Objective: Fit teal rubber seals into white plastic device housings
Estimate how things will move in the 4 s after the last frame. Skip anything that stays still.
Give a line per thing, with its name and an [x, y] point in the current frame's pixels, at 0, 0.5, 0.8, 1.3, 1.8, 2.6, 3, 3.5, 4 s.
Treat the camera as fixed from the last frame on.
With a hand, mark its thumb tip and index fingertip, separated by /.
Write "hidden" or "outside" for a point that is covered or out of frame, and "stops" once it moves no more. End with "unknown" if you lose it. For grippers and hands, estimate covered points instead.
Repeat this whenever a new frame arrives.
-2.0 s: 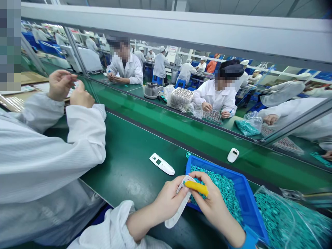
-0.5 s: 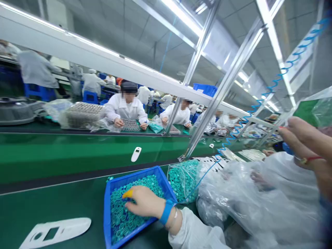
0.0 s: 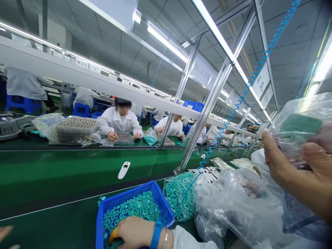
white plastic housing: outside [53, 248] outside [77, 237] outside outside outside outside outside
teal rubber seal: hidden hidden [87, 242] hidden hidden [96, 230] [83, 244] [86, 239] [87, 241]
right hand: [114, 245]/[111, 241] [114, 237]/[113, 235] [102, 224]/[100, 225] [116, 214]/[116, 211] [116, 213]/[116, 211] [114, 214]/[111, 214] [104, 227]/[96, 230] [107, 230]/[113, 235] [111, 228]/[108, 235]

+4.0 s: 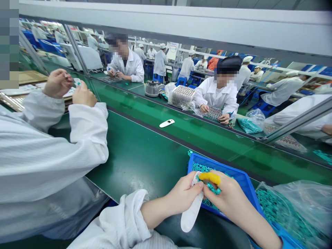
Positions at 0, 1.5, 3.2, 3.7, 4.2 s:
white plastic housing: [193, 203] [191, 195] [153, 139] stops
white plastic housing: [167, 123] [167, 123] [211, 154] [220, 166] [240, 197]
teal rubber seal: [198, 178] [196, 179] [149, 137] stops
teal rubber seal: hidden hidden [247, 185] [240, 193] hidden
left hand: [205, 182]/[208, 183] [197, 179]/[205, 180] [206, 136]/[209, 138] unknown
right hand: [205, 183]/[201, 185] [202, 178]/[199, 177] [245, 187]/[242, 180] [238, 195]/[241, 189] [223, 188]/[223, 188]

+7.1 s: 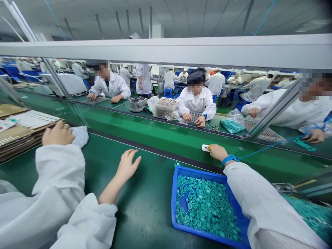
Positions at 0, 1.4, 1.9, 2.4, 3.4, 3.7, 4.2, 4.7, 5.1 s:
white plastic housing: [207, 148] [167, 208] [162, 213] [164, 226] [175, 202] [176, 202] [124, 172] [117, 175] [117, 175]
white plastic housing: hidden [243, 178] [243, 178] [243, 178] [243, 178] [243, 178] [226, 158] [197, 144] [163, 184]
teal rubber seal: hidden [157, 190] [149, 198] [151, 201] [160, 205] [162, 206] [127, 164] [119, 167] [119, 167]
left hand: [138, 157]/[137, 152] [177, 199]/[179, 180] [173, 187]/[174, 184] [172, 198]/[179, 187] [173, 197]/[179, 182] [173, 200]/[179, 183] [125, 162]/[125, 159] [152, 166]/[151, 159] [174, 183]/[177, 178]
right hand: [206, 152]/[207, 148] [178, 182]/[177, 184] [178, 187]/[177, 180] [176, 191]/[174, 184] [181, 196]/[178, 191] [180, 196]/[177, 193] [215, 159]/[215, 155] [190, 146]/[190, 141] [176, 189]/[169, 183]

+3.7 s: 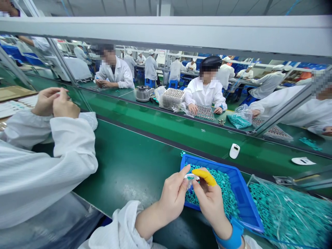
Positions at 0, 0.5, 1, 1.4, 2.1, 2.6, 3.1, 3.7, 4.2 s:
white plastic housing: [190, 182] [134, 157] [130, 158] stops
white plastic housing: [234, 151] [237, 149] [209, 134] [182, 166] [165, 169] [188, 176] [198, 181] [200, 189] [193, 192]
teal rubber seal: [190, 178] [139, 149] [140, 147] [140, 147] [140, 147] [140, 147] [140, 147] [140, 147] hidden
teal rubber seal: hidden hidden hidden hidden hidden [198, 179] [206, 172] [198, 171] [192, 171]
left hand: [187, 181]/[191, 168] [136, 148]/[135, 146] [164, 151]/[163, 146] [187, 168]/[187, 165] [169, 166]/[169, 161] [200, 178]/[192, 168] [207, 177]/[201, 169] [210, 190]/[207, 173] [201, 172]/[201, 176]
right hand: [193, 179]/[190, 175] [224, 150]/[224, 147] [201, 136]/[200, 132] [188, 172]/[181, 168] [193, 178]/[189, 177] [201, 182]/[197, 178] [209, 176]/[206, 170] [210, 175]/[209, 170] [204, 181]/[204, 160]

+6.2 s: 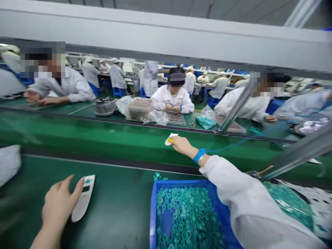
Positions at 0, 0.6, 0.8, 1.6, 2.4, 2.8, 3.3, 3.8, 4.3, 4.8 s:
white plastic housing: [171, 139] [111, 246] outside outside outside outside [87, 223] [73, 200] stops
teal rubber seal: hidden hidden hidden [148, 222] [158, 237] [132, 219] [105, 199] [87, 185] stops
handful of teal rubber seals: hidden hidden hidden hidden hidden hidden hidden hidden [226, 233] [235, 240]
right hand: [167, 146]/[165, 142] [169, 200]/[167, 202] [168, 206]/[166, 204] [154, 235]/[141, 233] [159, 245]/[154, 239] [185, 238]/[181, 221] [225, 198]/[228, 192] [237, 196]/[235, 198] [226, 215]/[214, 220] [218, 201]/[219, 206]

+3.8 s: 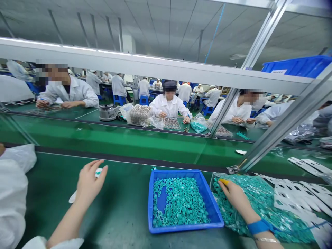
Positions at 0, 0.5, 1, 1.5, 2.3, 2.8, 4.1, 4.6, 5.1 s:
handful of teal rubber seals: hidden [200, 190] [205, 191] [199, 186] [204, 181] [196, 176] [192, 179] [189, 179] [199, 179]
left hand: [107, 166]/[104, 162] [197, 191]/[199, 180] [183, 171]/[179, 183] [180, 168]/[176, 180] [183, 174]/[180, 174] [199, 193]/[199, 190] [182, 177]/[188, 171] [182, 178]/[190, 173] [180, 175]/[184, 175]
right hand: [218, 180]/[218, 184] [200, 177]/[195, 186] [196, 171]/[197, 174] [193, 174]/[191, 174] [198, 173]/[197, 180] [191, 171]/[191, 177] [193, 167]/[186, 163] [188, 171]/[186, 178] [195, 165]/[193, 169]

